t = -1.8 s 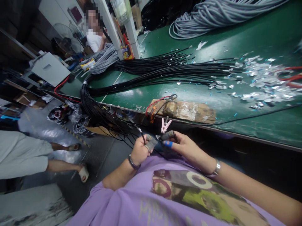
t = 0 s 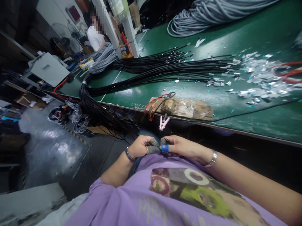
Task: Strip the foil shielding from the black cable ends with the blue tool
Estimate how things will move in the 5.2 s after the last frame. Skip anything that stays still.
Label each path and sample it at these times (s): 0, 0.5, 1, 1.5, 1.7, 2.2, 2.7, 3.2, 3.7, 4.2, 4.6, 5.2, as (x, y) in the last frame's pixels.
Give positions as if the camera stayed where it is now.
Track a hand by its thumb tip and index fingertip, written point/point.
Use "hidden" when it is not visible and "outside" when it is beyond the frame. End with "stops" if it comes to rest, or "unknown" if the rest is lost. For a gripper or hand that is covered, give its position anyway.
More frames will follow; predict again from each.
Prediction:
black cable with foil-tipped ends: (156, 145) (156, 146) (155, 146) (147, 134) (148, 132) (151, 131) (152, 137) (153, 142) (154, 145) (149, 136) (151, 133) (152, 137)
left hand: (164, 154)/(157, 150) (162, 154)/(157, 152) (163, 154)/(157, 151) (155, 134)/(153, 133) (158, 131)/(155, 131) (161, 132)/(157, 133) (159, 138)/(156, 139) (157, 141)/(157, 141) (163, 149)/(157, 148) (157, 137)/(154, 136) (159, 132)/(156, 133) (159, 138)/(155, 139)
right hand: (158, 150)/(165, 151) (160, 151)/(167, 154) (158, 152)/(164, 153) (165, 116)/(162, 129) (164, 116)/(163, 126) (165, 116)/(162, 125) (168, 128)/(164, 139) (159, 149)/(165, 149) (158, 146)/(162, 142) (164, 118)/(163, 131) (165, 116)/(162, 127) (166, 125)/(165, 137)

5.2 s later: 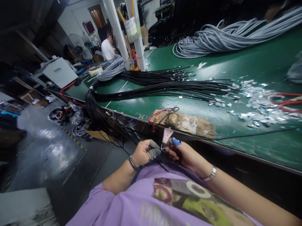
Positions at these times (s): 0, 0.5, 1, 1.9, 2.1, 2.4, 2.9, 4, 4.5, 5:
black cable with foil-tipped ends: (155, 148) (154, 155) (155, 149) (157, 151) (157, 151) (157, 151) (156, 151) (153, 150) (155, 154) (155, 153)
left hand: (163, 150)/(157, 151) (162, 160)/(160, 166) (158, 149)/(158, 150) (156, 151)/(158, 152) (156, 151)/(158, 153) (156, 151)/(158, 153) (157, 152)/(159, 152) (164, 156)/(157, 155) (160, 157)/(157, 160) (165, 160)/(156, 161)
right hand: (170, 138)/(168, 150) (161, 159)/(165, 159) (167, 156)/(160, 156) (165, 152)/(167, 161) (165, 152)/(167, 160) (164, 152)/(168, 161) (163, 153)/(166, 160) (173, 155)/(167, 153) (173, 156)/(172, 159) (172, 156)/(171, 161)

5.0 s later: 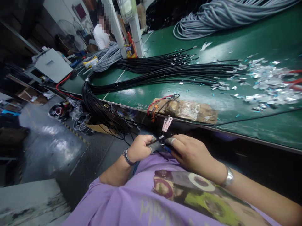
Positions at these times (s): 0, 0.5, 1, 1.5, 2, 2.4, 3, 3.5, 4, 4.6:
black cable with foil-tipped ends: (154, 142) (151, 139) (154, 141) (154, 144) (156, 144) (153, 142) (142, 141) (152, 142) (153, 143) (156, 145)
left hand: (164, 148)/(155, 149) (166, 145)/(154, 147) (168, 146)/(158, 146) (167, 150)/(158, 152) (168, 148)/(159, 148) (167, 145)/(157, 147) (153, 140)/(149, 143) (163, 144)/(157, 147) (165, 145)/(162, 149) (170, 148)/(160, 150)
right hand: (171, 144)/(171, 148) (169, 146)/(172, 150) (163, 144)/(166, 136) (165, 148)/(165, 144) (166, 144)/(165, 137) (173, 147)/(163, 150) (171, 142)/(169, 145) (162, 139)/(164, 141) (167, 142)/(170, 146) (163, 142)/(163, 144)

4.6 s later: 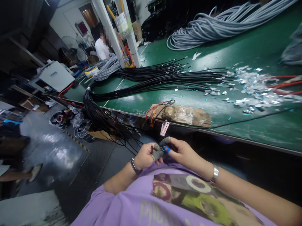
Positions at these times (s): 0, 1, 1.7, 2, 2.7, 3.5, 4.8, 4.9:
black cable with foil-tipped ends: (156, 149) (151, 146) (153, 145) (154, 144) (148, 145) (152, 145) stops
left hand: (168, 152)/(160, 154) (161, 144)/(155, 148) (161, 147)/(157, 148) (160, 147)/(157, 148) (156, 145)/(152, 148) (158, 145)/(155, 148) (161, 147)/(156, 149) (161, 147)/(157, 149)
right hand: (162, 147)/(163, 149) (165, 148)/(164, 153) (164, 148)/(162, 154) (165, 147)/(163, 154) (161, 147)/(161, 155) (165, 149)/(163, 151) (162, 148)/(165, 154) (162, 148)/(164, 154)

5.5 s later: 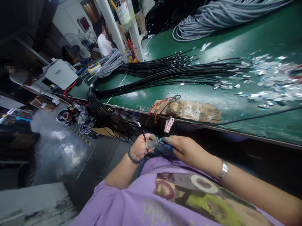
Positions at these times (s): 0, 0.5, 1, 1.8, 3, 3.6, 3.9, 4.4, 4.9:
black cable with foil-tipped ends: (150, 141) (149, 141) (159, 143) (157, 144) (157, 144) (160, 145) (159, 142) (167, 149) (167, 142)
left hand: (160, 142)/(155, 144) (159, 140)/(157, 142) (169, 146)/(164, 148) (167, 144)/(162, 145) (167, 145)/(164, 147) (166, 148)/(165, 150) (165, 145)/(163, 146) (164, 152)/(166, 151) (174, 147)/(168, 147)
right hand: (170, 145)/(167, 150) (166, 139)/(169, 144) (167, 139)/(173, 144) (166, 144)/(169, 146) (169, 139)/(171, 143) (174, 146)/(174, 148) (172, 144)/(175, 149) (178, 148)/(174, 149) unknown

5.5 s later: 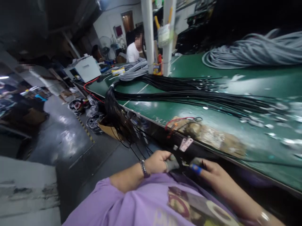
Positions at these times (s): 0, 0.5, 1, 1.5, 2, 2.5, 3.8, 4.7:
black cable with foil-tipped ends: (174, 160) (166, 153) (178, 170) (170, 157) (170, 157) stops
left hand: (181, 165)/(172, 165) (178, 156)/(171, 159) (192, 177)/(178, 174) (182, 160)/(172, 163) (184, 161)/(173, 164) (184, 161)/(173, 163) (187, 164)/(173, 166) (185, 164)/(173, 166)
right hand: (191, 164)/(198, 171) (187, 163)/(185, 163) (186, 155)/(190, 161) (181, 153)/(185, 162) (180, 155)/(186, 163) (181, 160)/(183, 161) (183, 155)/(183, 161) (182, 158)/(182, 162)

